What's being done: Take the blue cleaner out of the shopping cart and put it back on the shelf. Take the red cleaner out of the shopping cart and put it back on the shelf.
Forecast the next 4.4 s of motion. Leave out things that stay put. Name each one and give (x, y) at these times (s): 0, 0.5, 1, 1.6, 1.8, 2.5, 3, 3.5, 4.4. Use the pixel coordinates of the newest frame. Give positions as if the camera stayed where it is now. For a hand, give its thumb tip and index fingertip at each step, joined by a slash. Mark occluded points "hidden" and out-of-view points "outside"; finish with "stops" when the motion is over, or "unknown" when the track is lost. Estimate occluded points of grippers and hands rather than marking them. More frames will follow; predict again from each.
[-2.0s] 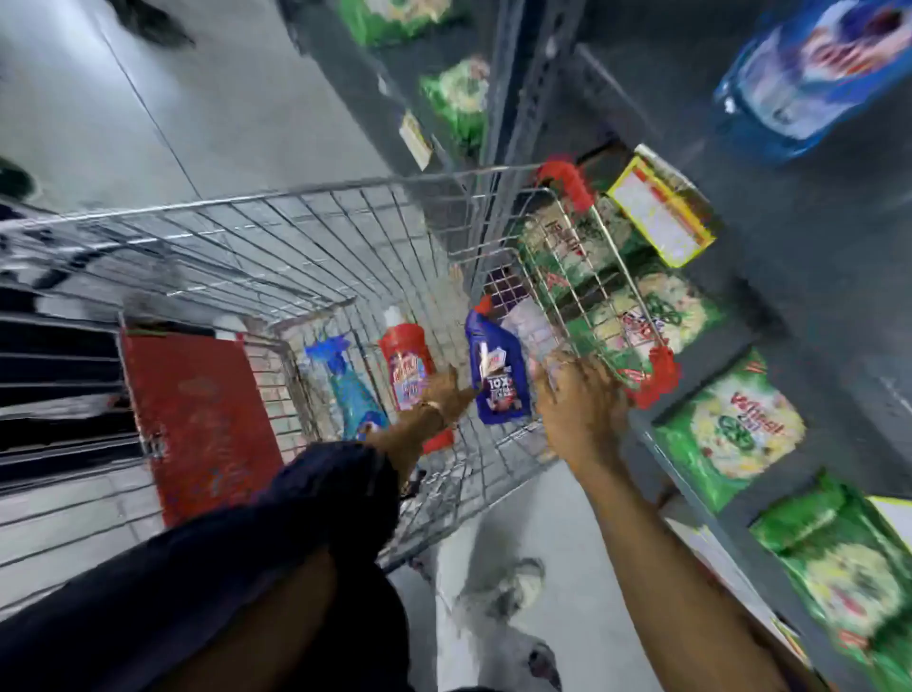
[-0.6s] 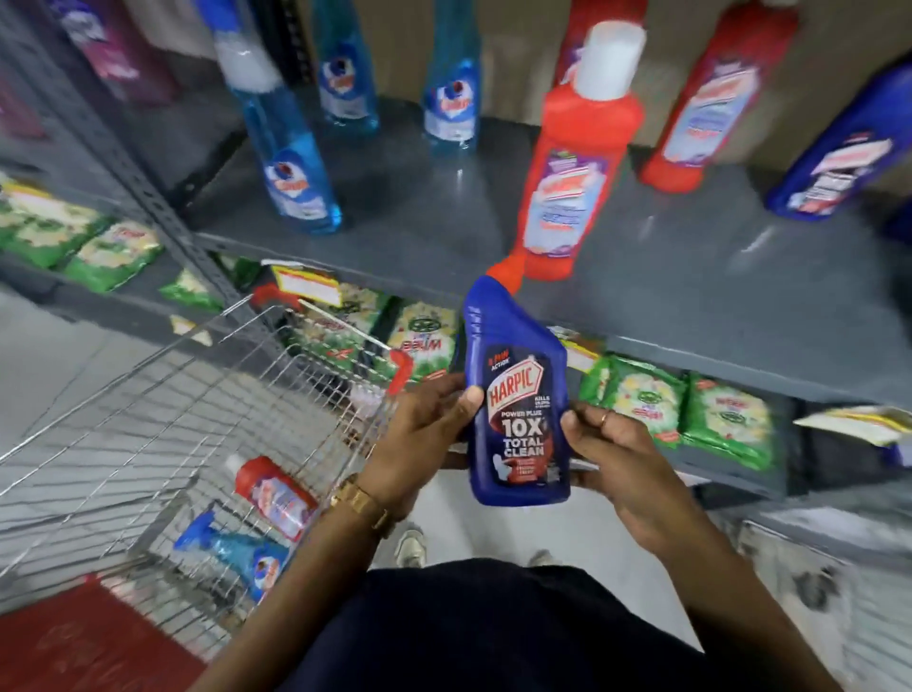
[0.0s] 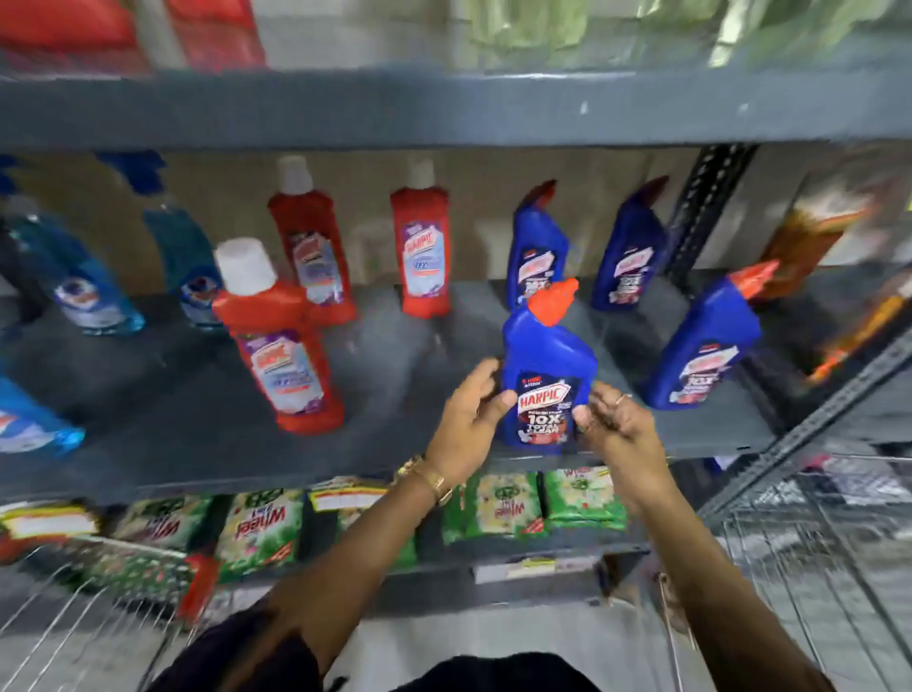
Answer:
dark blue Harpic toilet cleaner bottle: (546, 374) (570, 350) (573, 365) stops
red Harpic bathroom cleaner bottle: outside outside outside outside outside outside (87, 638) (272, 555) (438, 338)
left hand: (506, 396)/(504, 375) (549, 362)/(551, 347) (467, 416)/(463, 388) outside outside outside (39, 666)/(27, 655) (233, 568)/(234, 550) (414, 363)/(407, 342)
right hand: (571, 410)/(562, 385) (599, 379)/(600, 352) (557, 433)/(553, 415) outside outside outside (145, 630)/(123, 633) (311, 566)/(295, 554) (462, 366)/(455, 341)

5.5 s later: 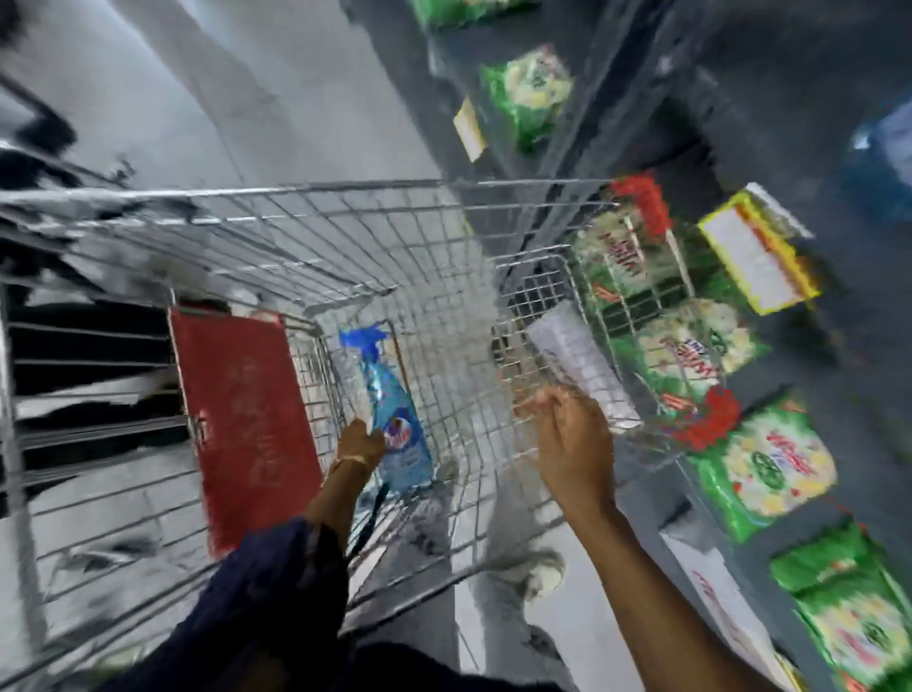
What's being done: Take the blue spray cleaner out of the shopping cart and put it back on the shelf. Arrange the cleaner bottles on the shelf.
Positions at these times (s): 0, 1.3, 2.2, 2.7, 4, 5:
light blue Colin spray bottle: (390, 411) (682, 365) outside outside outside outside
left hand: (376, 437)/(361, 437) (627, 437)/(632, 379) outside outside outside outside
right hand: (542, 397)/(532, 403) (729, 439)/(681, 409) outside outside outside outside

